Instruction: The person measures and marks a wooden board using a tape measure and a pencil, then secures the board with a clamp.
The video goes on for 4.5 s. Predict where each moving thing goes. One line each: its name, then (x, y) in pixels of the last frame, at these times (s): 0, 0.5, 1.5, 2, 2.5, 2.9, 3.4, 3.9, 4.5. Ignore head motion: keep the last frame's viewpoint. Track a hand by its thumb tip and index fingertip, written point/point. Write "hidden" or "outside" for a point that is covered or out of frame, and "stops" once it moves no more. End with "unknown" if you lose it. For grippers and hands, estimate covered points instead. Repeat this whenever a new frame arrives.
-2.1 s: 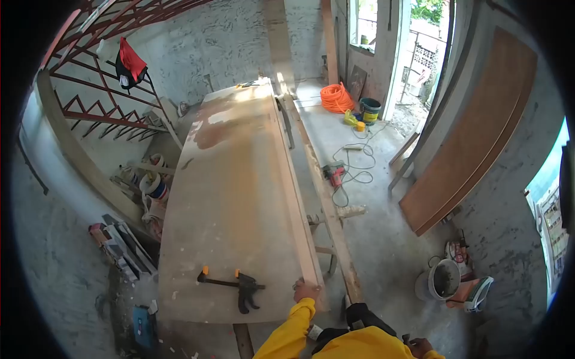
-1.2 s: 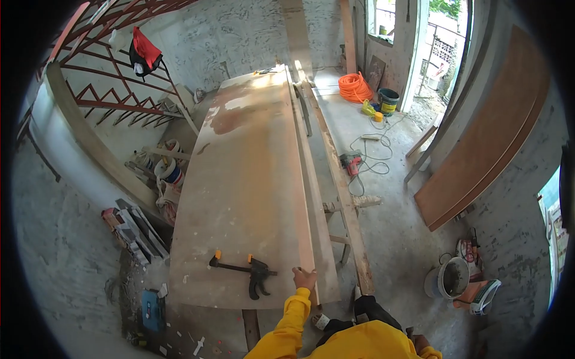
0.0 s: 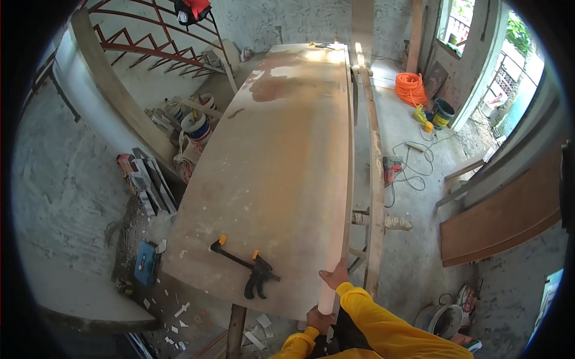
long wooden strip: (345, 153) (328, 150) (290, 152) (287, 155) (270, 116) stops
large plywood board: (280, 148) (280, 148) (280, 148) (280, 148) (267, 165) (285, 160) (296, 145) (315, 158) (261, 146)
left hand: (334, 314)/(326, 308) (330, 291)/(318, 289) (299, 308)/(285, 306) (297, 313)/(277, 307) (269, 313)/(252, 311) (270, 307)/(270, 306) (270, 302)/(268, 304) (329, 303)/(331, 301) (324, 316)/(318, 325)
right hand: (319, 271)/(338, 258) (316, 250)/(338, 234) (280, 272)/(301, 255) (292, 285)/(300, 269) (329, 306)/(347, 297) (341, 293)/(340, 303) (350, 293)/(345, 305) (403, 273)/(403, 283) (407, 297)/(404, 297)

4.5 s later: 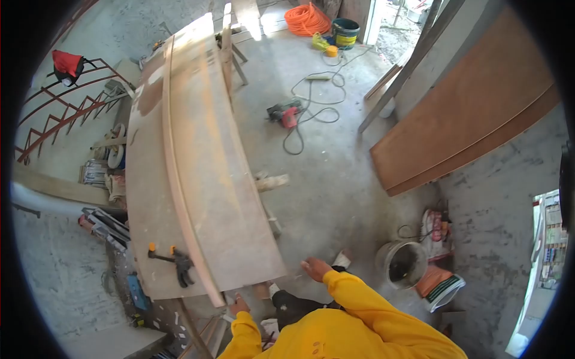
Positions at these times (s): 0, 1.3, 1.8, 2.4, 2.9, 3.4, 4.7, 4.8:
large plywood board: (182, 153) (182, 153) (182, 153) (182, 153) (179, 57) (182, 81) (182, 58) (182, 57)
left hand: (235, 292)/(237, 300) (300, 51)/(295, 57) (280, 21)/(276, 25) (230, 11)/(229, 16) (225, 19)/(227, 18) (243, 5)/(246, 5) outside outside
right hand: (301, 264)/(306, 261) (371, 89)/(375, 94) (311, 7)/(312, 11) outside/(266, 1) (201, 14)/(202, 14) (190, 32)/(189, 34) (203, 11)/(206, 12) (205, 11)/(208, 12)

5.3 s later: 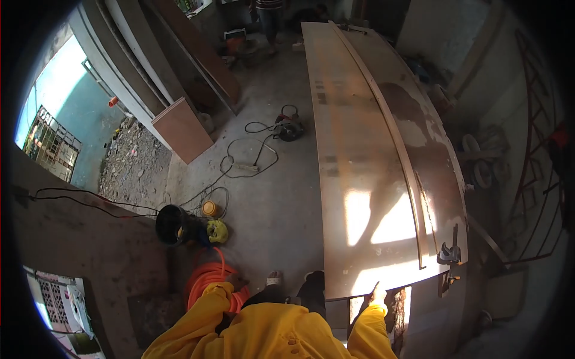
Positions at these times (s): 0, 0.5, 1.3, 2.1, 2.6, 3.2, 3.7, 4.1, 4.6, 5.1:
large plywood board: (377, 121) (381, 164) stops
blue tape measure: hidden hidden hidden hidden hidden (322, 354) (370, 347) (390, 345) (411, 323) (429, 284)
left hand: (247, 281)/(241, 284) (254, 262)/(249, 265) (318, 300)/(308, 300) outside outside outside/(320, 348) (361, 345)/(361, 344) (386, 344)/(380, 345) (370, 321)/(364, 322) (323, 285)/(321, 286)
right hand: (380, 280)/(373, 283) (365, 302)/(370, 308) (351, 345)/(365, 346) (368, 337)/(366, 340) (369, 339)/(368, 341) (340, 350)/(335, 341) (376, 344)/(366, 341) (393, 350)/(384, 346) (408, 327)/(403, 316) (430, 288)/(426, 280)

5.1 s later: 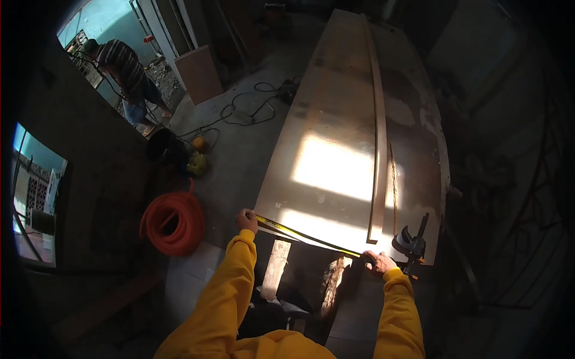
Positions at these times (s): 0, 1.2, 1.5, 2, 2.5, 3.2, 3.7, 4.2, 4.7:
blue tape measure: (368, 259) (371, 249) (375, 247) (374, 248) (378, 250) (377, 248) hidden hidden hidden
yellow pencil: hidden hidden hidden hidden hidden (381, 253) (363, 260) stops
left hand: (253, 212)/(251, 214) (336, 263)/(337, 243) (363, 264)/(365, 247) (365, 265)/(364, 248) stops
right hand: (368, 266)/(367, 255) (369, 254)/(365, 239) (372, 252)/(371, 240) (382, 245)/(393, 232) (500, 295)/(497, 288) (381, 246)/(378, 242) (353, 253)/(357, 249) stops

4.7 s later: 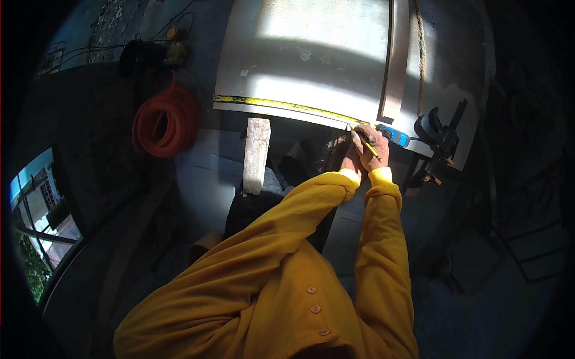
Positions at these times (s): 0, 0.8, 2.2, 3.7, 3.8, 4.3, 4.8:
large plywood board: (350, 45) (350, 45) (350, 45) outside outside outside outside
blue tape measure: hidden hidden (351, 167) (256, 244) (252, 241) (215, 190) (132, 65)
yellow pencil: (367, 144) (366, 143) (354, 172) hidden hidden (213, 203) (136, 68)
right hand: (355, 135)/(357, 129) (354, 134)/(357, 129) (345, 173)/(354, 159) (249, 237)/(260, 242) (246, 234)/(258, 239) (205, 183)/(224, 186) (123, 68)/(138, 59)

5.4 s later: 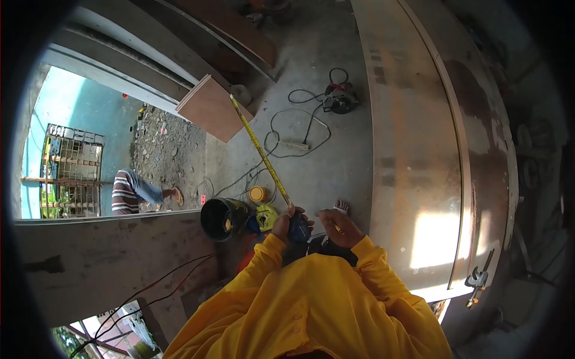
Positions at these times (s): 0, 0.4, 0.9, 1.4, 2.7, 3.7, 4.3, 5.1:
blue tape measure: (299, 227) (253, 167) (222, 129) (211, 116) (239, 68) outside outside outside
yellow pencil: (329, 219) (350, 50) outside outside outside outside outside outside
left hand: (291, 205)/(302, 210) (252, 150)/(260, 158) (233, 117)/(231, 123) (217, 112)/(216, 116) (243, 64)/(242, 69) outside outside outside
right hand: (323, 225)/(321, 216) (314, 56)/(342, 66) outside outside outside outside outside outside

